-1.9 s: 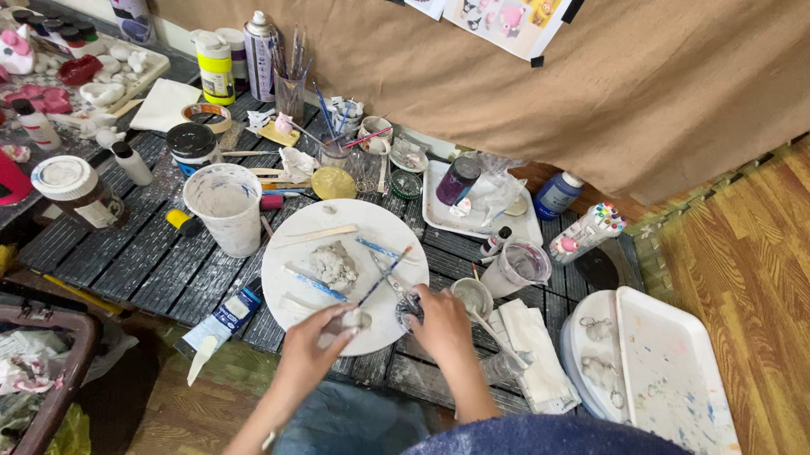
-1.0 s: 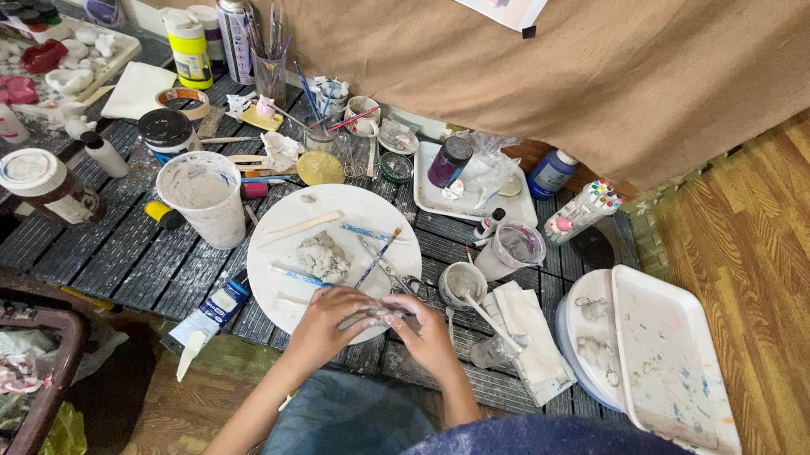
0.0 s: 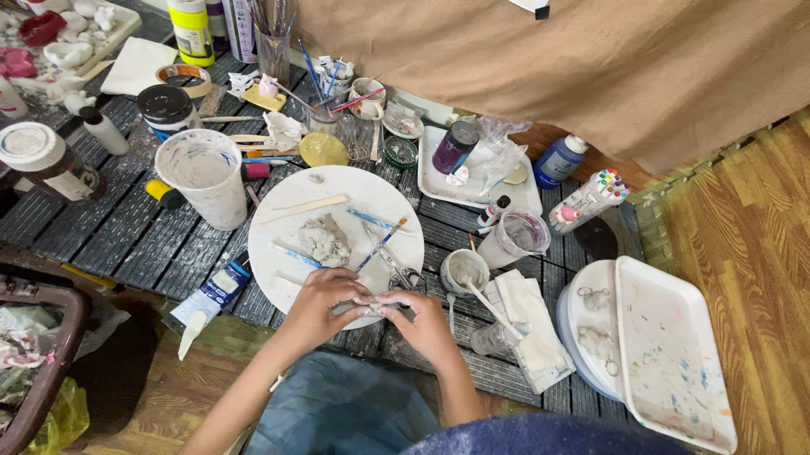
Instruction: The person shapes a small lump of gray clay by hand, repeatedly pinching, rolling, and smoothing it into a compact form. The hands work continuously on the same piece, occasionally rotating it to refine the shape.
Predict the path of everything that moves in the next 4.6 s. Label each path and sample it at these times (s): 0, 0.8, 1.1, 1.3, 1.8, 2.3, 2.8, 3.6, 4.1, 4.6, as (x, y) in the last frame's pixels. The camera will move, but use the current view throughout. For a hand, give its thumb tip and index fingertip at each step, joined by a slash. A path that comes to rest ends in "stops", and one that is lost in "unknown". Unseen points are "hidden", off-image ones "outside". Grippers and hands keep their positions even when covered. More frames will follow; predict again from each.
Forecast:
small gray clay figure: (372, 305) (373, 308) (376, 319) (385, 321) (392, 339) (396, 344) (394, 342) (396, 349) stops
left hand: (366, 314)/(364, 301) (367, 330)/(368, 286) (376, 339)/(373, 298) (383, 342)/(375, 290) (378, 348)/(386, 325) (380, 357)/(386, 337) (387, 356)/(387, 337) (393, 368)/(390, 343) (391, 367)/(389, 344) (386, 357)/(389, 351)
right hand: (383, 310)/(381, 298) (377, 321)/(381, 290) (387, 334)/(394, 301) (387, 340)/(398, 317) (401, 354)/(406, 331) (399, 366)/(413, 336) (405, 351)/(407, 333) (406, 353)/(408, 338) (403, 366)/(409, 338) (408, 365)/(412, 339)

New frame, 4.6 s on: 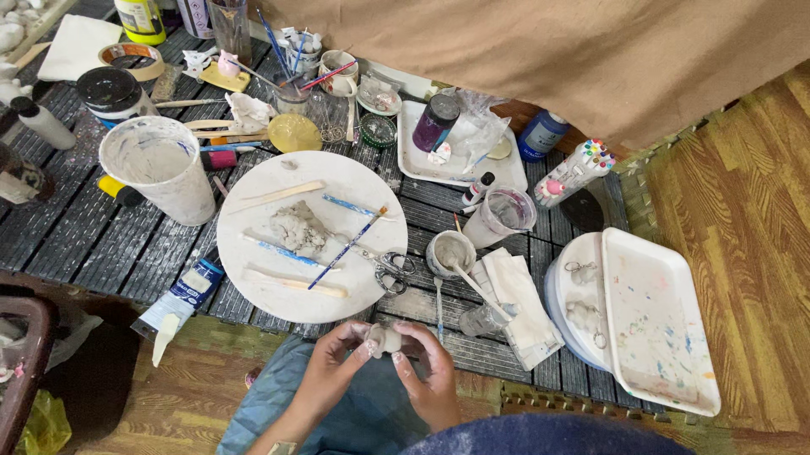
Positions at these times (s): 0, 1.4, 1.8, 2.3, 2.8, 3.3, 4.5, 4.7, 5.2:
small gray clay figure: (385, 339) (387, 340) (389, 339) (388, 343) (393, 345) (393, 339) (402, 348) (403, 347) (388, 347)
left hand: (373, 347)/(376, 340) (380, 355)/(378, 334) (382, 357)/(380, 328) (383, 358)/(383, 331) (382, 363)/(390, 332) (376, 354)/(384, 326) (391, 367)/(395, 340) (391, 366)/(395, 341) (385, 362)/(380, 334)
right hand: (396, 354)/(399, 327) (405, 355)/(409, 335) (404, 359)/(410, 334) (393, 363)/(401, 344) (408, 351)/(406, 331) (406, 356)/(414, 338) (412, 350)/(421, 334) (422, 343)/(423, 334) (405, 356)/(405, 340)

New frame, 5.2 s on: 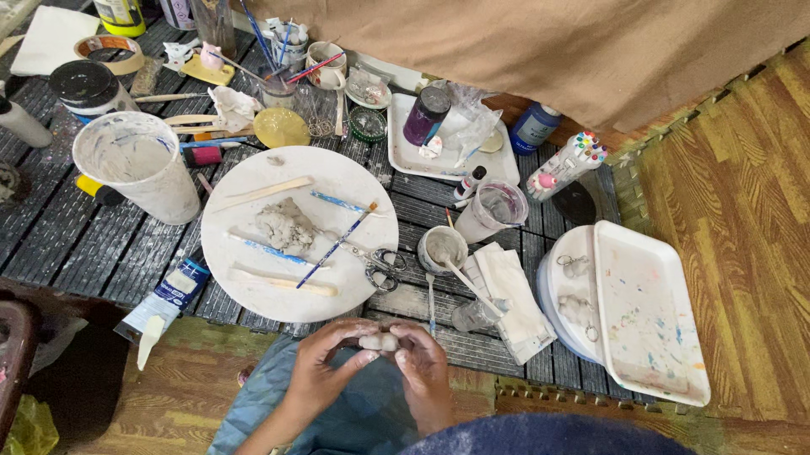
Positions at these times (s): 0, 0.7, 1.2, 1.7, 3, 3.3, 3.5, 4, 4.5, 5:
small gray clay figure: (378, 341) (386, 358) (382, 356) (383, 349) (383, 332) (377, 334) (380, 336) (375, 341) stops
left hand: (375, 357)/(370, 329) (382, 374)/(383, 357) (382, 373)/(376, 354) (385, 369)/(376, 341) (375, 366)/(359, 305) (366, 349)/(370, 320) (371, 354)/(372, 325) (370, 358)/(371, 327) (363, 348)/(364, 324) (363, 350)/(364, 323)
right hand: (396, 350)/(395, 334) (404, 348)/(402, 338) (407, 347)/(404, 342) (402, 353)/(401, 337) (394, 347)/(397, 328) (387, 353)/(399, 324) (394, 345)/(396, 326) (385, 351)/(386, 328) (375, 355)/(380, 331) (372, 355)/(381, 332)

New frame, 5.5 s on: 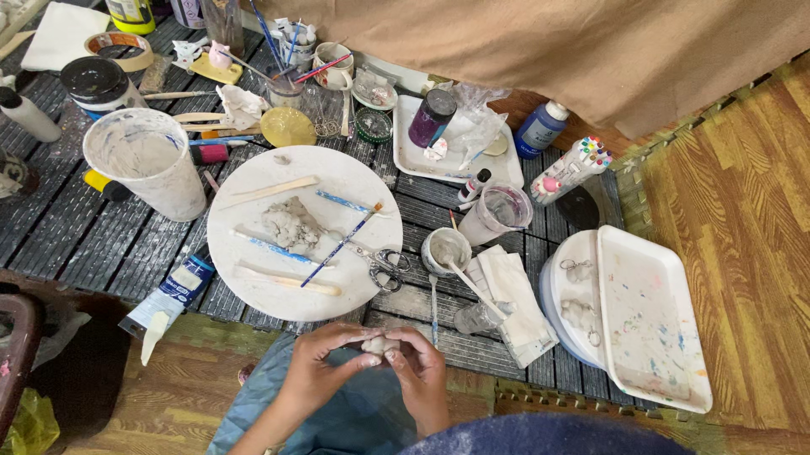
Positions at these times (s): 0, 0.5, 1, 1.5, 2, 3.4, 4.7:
left hand: (375, 364)/(373, 334) (366, 352)/(365, 324) (365, 348)/(368, 320) (364, 348)/(369, 329) (362, 339)/(381, 346) (371, 351)/(372, 321) (365, 345)/(367, 318)
right hand: (393, 350)/(387, 333) (409, 344)/(394, 322) (385, 348)/(390, 319) (377, 351)/(384, 325) (384, 358)/(388, 332) (393, 347)/(398, 328) (388, 344)/(391, 321)

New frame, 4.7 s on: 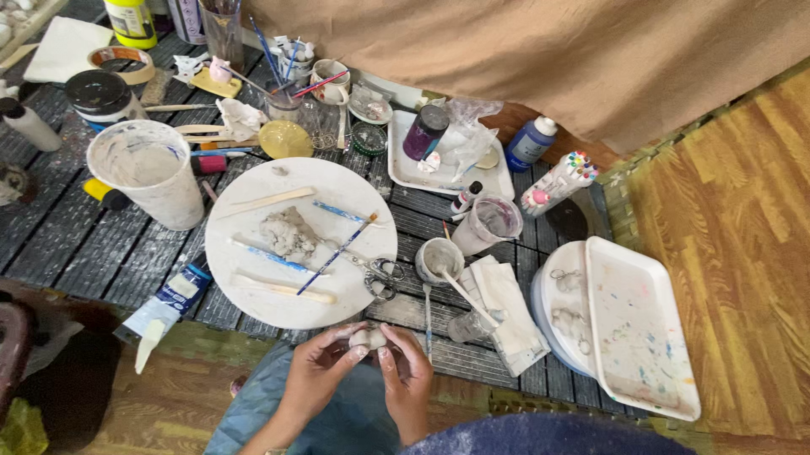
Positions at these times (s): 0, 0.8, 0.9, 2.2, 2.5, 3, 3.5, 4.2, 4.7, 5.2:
small gray clay figure: (367, 339) (371, 343) (369, 339) (372, 328) (374, 323) (372, 320) (380, 319) (393, 294) (394, 302) (399, 309)
left hand: (361, 353)/(362, 326) (369, 360)/(363, 328) (365, 356)/(361, 325) (358, 334)/(363, 312) (367, 334)/(366, 310) (364, 333)/(364, 309) (374, 335)/(371, 307) (386, 309)/(388, 282) (384, 323)/(384, 284) (380, 316)/(388, 290)
right hand: (383, 352)/(386, 330) (388, 342)/(389, 335) (389, 345)/(386, 334) (386, 341)/(393, 313) (386, 337)/(388, 314) (384, 323)/(381, 309) (395, 317)/(393, 311) (420, 308)/(417, 282) (404, 315)/(410, 289) (407, 323)/(411, 313)

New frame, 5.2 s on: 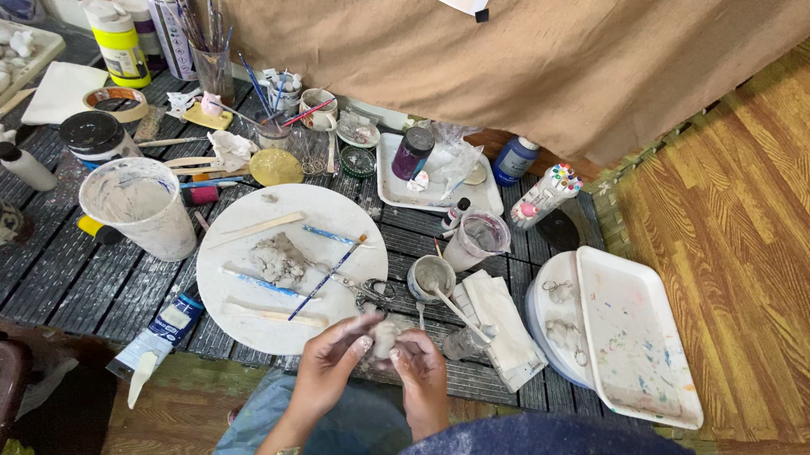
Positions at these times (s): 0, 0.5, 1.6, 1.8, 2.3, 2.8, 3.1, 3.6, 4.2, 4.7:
small gray clay figure: (385, 336) (393, 334) (388, 338) (388, 343) (387, 347) (387, 347) (384, 345) (381, 362) stops
left hand: (366, 345)/(373, 317) (382, 358)/(375, 322) (366, 353)/(373, 327) (377, 356)/(375, 338) (379, 364)/(383, 341) (369, 356)/(376, 340) (374, 362)/(378, 333) (375, 374)/(379, 351) (372, 371)/(374, 350) (367, 368)/(371, 349)
right hand: (394, 351)/(398, 339) (397, 352)/(409, 350) (396, 352)/(397, 327) (399, 353)/(403, 321) (398, 357)/(403, 330) (408, 361)/(408, 341) (406, 360)/(409, 336) (395, 370)/(398, 355) (386, 375)/(392, 359) (369, 383)/(389, 362)

